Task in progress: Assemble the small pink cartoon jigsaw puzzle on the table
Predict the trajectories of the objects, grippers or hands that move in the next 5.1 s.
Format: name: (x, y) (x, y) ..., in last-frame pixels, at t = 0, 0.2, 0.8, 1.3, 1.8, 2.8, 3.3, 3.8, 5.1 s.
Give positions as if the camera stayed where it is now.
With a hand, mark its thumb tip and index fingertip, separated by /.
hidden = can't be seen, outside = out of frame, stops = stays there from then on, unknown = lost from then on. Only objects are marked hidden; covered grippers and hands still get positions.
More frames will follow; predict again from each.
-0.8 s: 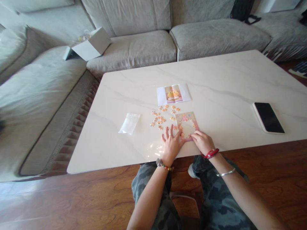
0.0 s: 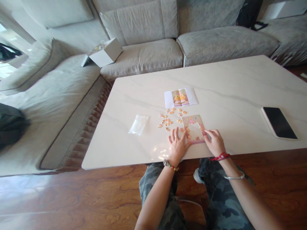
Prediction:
small orange-pink jigsaw piece: hidden hidden (162, 128) (193, 136) (198, 137) stops
left hand: (192, 143)/(186, 131) (188, 141)/(183, 130) (168, 131)/(168, 129) (194, 136)/(192, 136) (186, 136)/(187, 135) (187, 144)/(191, 144) stops
right hand: (206, 136)/(203, 132) (205, 137)/(202, 133) (210, 132)/(207, 131) (199, 139)/(198, 138) (201, 137)/(201, 139) (199, 135)/(198, 136) (204, 136)/(203, 138) (203, 136)/(203, 137) (207, 144)/(198, 136)

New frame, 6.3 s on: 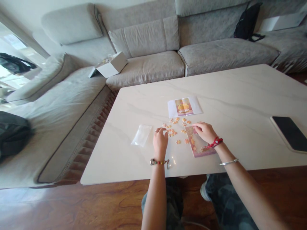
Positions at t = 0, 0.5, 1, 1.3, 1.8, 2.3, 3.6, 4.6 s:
small cream-pink jigsaw piece: (166, 131) (166, 132) (188, 137) (196, 143) (200, 149) stops
left hand: (166, 133)/(167, 132) (167, 132)/(165, 132) (186, 138)/(185, 138) (194, 143)/(193, 141) (190, 151)/(191, 151) (193, 151)/(192, 150) (195, 150)/(192, 147) (169, 131)/(169, 130)
right hand: (196, 127)/(191, 128) (201, 124)/(196, 124) (195, 136)/(192, 135) (200, 142)/(198, 143) (203, 148)/(203, 150) (202, 148)/(202, 151) (206, 156)/(200, 155) (200, 131)/(196, 132)

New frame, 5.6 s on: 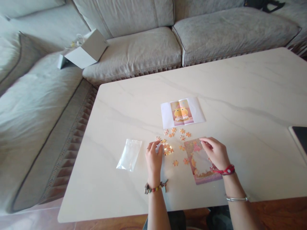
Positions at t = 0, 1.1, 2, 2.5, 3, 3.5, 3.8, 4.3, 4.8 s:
yellow jigsaw piece with black eye: (165, 141) (161, 137) (203, 151) (197, 150) (200, 149) (201, 149) (194, 157) (179, 163) (179, 163)
left hand: (160, 146)/(161, 143) (155, 148)/(157, 144) (184, 151)/(186, 148) (187, 156)/(189, 151) (190, 155)/(194, 151) (190, 156)/(193, 151) (178, 154)/(180, 149) (153, 156)/(153, 152) (150, 157)/(151, 152)
right hand: (204, 143)/(200, 142) (162, 139)/(160, 142) (208, 152)/(205, 152) (205, 151)/(202, 151) (207, 150)/(205, 151) (208, 151)/(205, 147) (200, 158)/(197, 153) (185, 161)/(179, 160) (173, 148)/(170, 146)

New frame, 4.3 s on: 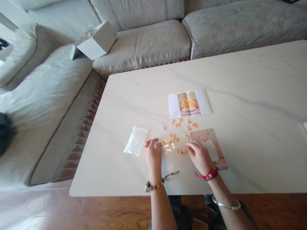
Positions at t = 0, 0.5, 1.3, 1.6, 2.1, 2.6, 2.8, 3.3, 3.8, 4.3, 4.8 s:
pink and white jigsaw piece: (164, 128) (164, 128) (163, 128) (164, 130) (169, 132) (176, 132) stops
yellow-orange jigsaw piece: (163, 143) (163, 143) (163, 143) (163, 143) (163, 143) (163, 143) (163, 143) (165, 144) (179, 141) (202, 142) (203, 142)
left hand: (158, 144)/(157, 139) (155, 144)/(156, 140) (156, 144)/(157, 139) (155, 144)/(156, 140) (156, 143)/(157, 139) (156, 144)/(158, 143) (156, 144)/(159, 142) (165, 146)/(164, 144) (178, 142)/(178, 142) (185, 142)/(185, 142) (191, 146)/(193, 139)
right hand: (189, 149)/(184, 148) (178, 136)/(175, 135) (164, 128)/(161, 128) (166, 129)/(164, 130) (171, 133)/(169, 134) (182, 140)/(178, 137) (188, 151)/(183, 148) (186, 152)/(183, 152) (190, 147)/(189, 147) (203, 144)/(202, 146) (205, 143)/(203, 145)

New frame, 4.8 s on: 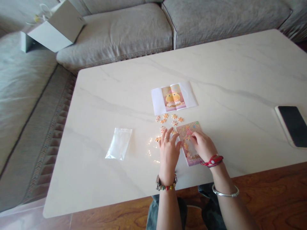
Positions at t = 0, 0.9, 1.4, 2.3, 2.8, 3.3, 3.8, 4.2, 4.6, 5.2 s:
yellow-orange jigsaw piece: (190, 136) (197, 135) (196, 134) (187, 137) stops
left hand: (179, 142)/(180, 135) (180, 143)/(182, 134) (180, 143)/(182, 135) (181, 143)/(181, 134) (181, 143)/(181, 134) (181, 142)/(183, 135) (180, 142)/(181, 134) (154, 143)/(153, 138) (156, 143)/(157, 142) (157, 143)/(160, 143)
right hand: (192, 137)/(191, 140) (198, 134)/(198, 136) (198, 134)/(198, 134) (191, 138)/(187, 136) (190, 138)/(186, 137) (190, 137)/(185, 137) (194, 146)/(183, 139) (192, 140)/(185, 136) (200, 138)/(193, 135) (194, 142)/(189, 140)

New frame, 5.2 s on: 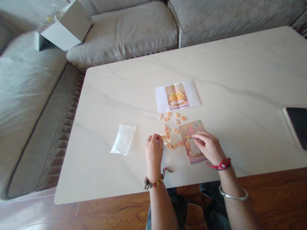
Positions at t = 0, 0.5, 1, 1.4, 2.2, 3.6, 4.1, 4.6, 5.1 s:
yellow jigsaw piece with black eye: (174, 146) (174, 147) (190, 139) (196, 136) (177, 142) (175, 140) stops
pale orange jigsaw piece: (169, 146) (169, 146) (169, 146) (169, 146) (169, 146) (194, 133) (193, 134) (198, 134) (199, 134)
right hand: (196, 140)/(191, 139) (177, 148)/(174, 148) (196, 141)/(194, 143) (200, 138)/(198, 139) (182, 143)/(180, 145) (199, 136)/(194, 133) (198, 137)/(193, 134) (200, 135)/(200, 135) (201, 134)/(201, 135)

